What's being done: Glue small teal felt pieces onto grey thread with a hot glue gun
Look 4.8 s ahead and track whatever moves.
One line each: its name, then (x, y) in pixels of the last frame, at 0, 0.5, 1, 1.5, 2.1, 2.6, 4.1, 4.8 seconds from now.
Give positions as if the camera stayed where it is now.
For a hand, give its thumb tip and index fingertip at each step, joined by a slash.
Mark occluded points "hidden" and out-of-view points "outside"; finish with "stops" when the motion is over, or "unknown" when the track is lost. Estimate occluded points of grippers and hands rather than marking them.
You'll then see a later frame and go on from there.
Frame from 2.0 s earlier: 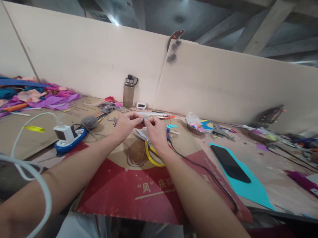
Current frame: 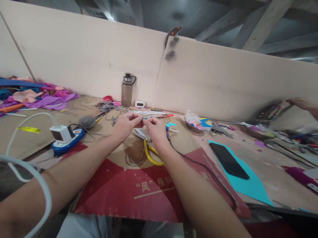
small teal felt ball: (142, 122) (143, 121) (143, 122) (142, 124) (144, 124) (142, 123) (137, 114) (132, 111)
blue hot glue gun: (167, 132) (167, 132) (167, 132) (167, 132) (167, 132) (167, 132) (167, 132) (159, 128)
left hand: (144, 118)/(143, 119) (144, 118)/(142, 119) (144, 118)/(144, 121) (144, 119)/(141, 122) (144, 122)/(143, 123) (143, 118)/(141, 121) (137, 111)/(135, 115) (131, 108)/(130, 110)
right hand: (144, 119)/(145, 124) (144, 119)/(148, 117) (146, 121)/(147, 122) (143, 122)/(145, 123) (145, 121)/(149, 125) (143, 121)/(145, 123) (139, 126)/(137, 130) (162, 129)/(164, 130)

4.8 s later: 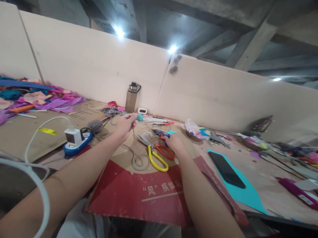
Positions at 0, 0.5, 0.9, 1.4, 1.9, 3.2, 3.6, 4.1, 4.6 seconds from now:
blue hot glue gun: (163, 135) (167, 125) (164, 117) (157, 119) (156, 120) (156, 119) (157, 119) (159, 119) hidden
right hand: (165, 136)/(167, 137) (165, 127)/(166, 130) (161, 123)/(161, 122) (156, 128)/(155, 121) (154, 129)/(154, 123) (155, 129)/(155, 122) (155, 128)/(156, 121) (157, 127)/(157, 120) unknown

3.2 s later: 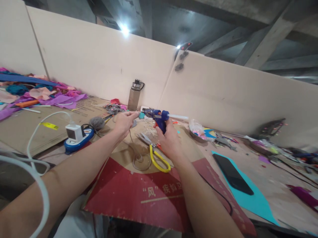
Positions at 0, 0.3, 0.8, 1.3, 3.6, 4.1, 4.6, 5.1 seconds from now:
small teal felt ball: (142, 116) (142, 116) (142, 116) (141, 115) (151, 119) (152, 121) (151, 122) (153, 126)
blue hot glue gun: (160, 117) (160, 117) (162, 117) hidden (179, 139) stops
left hand: (141, 112)/(140, 115) (141, 112)/(140, 115) (141, 112)/(140, 115) (140, 112)/(139, 116) (150, 117)/(150, 118) (153, 118)/(152, 120) (153, 119)/(151, 120) (155, 122)/(153, 123)

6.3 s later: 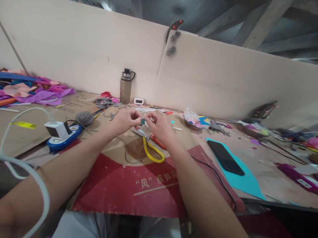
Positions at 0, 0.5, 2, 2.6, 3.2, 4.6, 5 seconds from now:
left hand: (141, 121)/(141, 120) (143, 122)/(141, 124) (143, 121)/(143, 122) (143, 121)/(142, 125) (143, 126)/(141, 127) (141, 124)/(142, 125) (140, 124)/(141, 125)

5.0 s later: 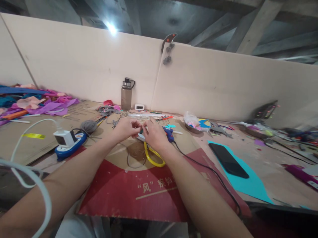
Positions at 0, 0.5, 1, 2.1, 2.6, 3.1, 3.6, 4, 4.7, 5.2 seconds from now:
small teal felt ball: (141, 130) (140, 127) (130, 117) (130, 114) stops
blue hot glue gun: (168, 134) (168, 134) (168, 134) (165, 118) (150, 112) (148, 114) stops
left hand: (141, 130)/(142, 130) (141, 126)/(142, 125) (130, 114)/(129, 115) (130, 110)/(129, 110) (128, 111)/(129, 112) stops
right hand: (144, 126)/(143, 127) (145, 126)/(143, 126) (144, 126)/(143, 129) (163, 126)/(163, 125) (148, 122)/(146, 116) stops

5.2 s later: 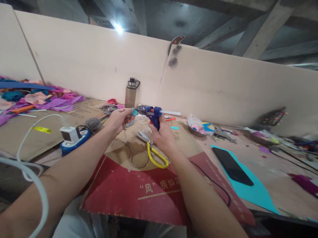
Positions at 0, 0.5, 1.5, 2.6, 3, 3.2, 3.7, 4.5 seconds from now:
small teal felt ball: (135, 112) (134, 112) (133, 111) (134, 112) (134, 112) (137, 114) (142, 120) (146, 122)
blue hot glue gun: (154, 114) (153, 114) (155, 114) (155, 114) (163, 115) (164, 124) (171, 135) (171, 135)
left hand: (134, 110)/(134, 112) (134, 110)/(133, 111) (133, 109)/(132, 111) (133, 109)/(133, 111) (133, 110)/(133, 111) (136, 112)/(136, 113) (141, 120)/(145, 118) (147, 121)/(148, 121)
right hand: (152, 124)/(151, 117) (152, 124)/(151, 116) (153, 123)/(152, 115) (153, 124)/(152, 115) (159, 122)/(160, 118) (163, 129)/(164, 129) (145, 122)/(150, 120) (149, 121)/(148, 123)

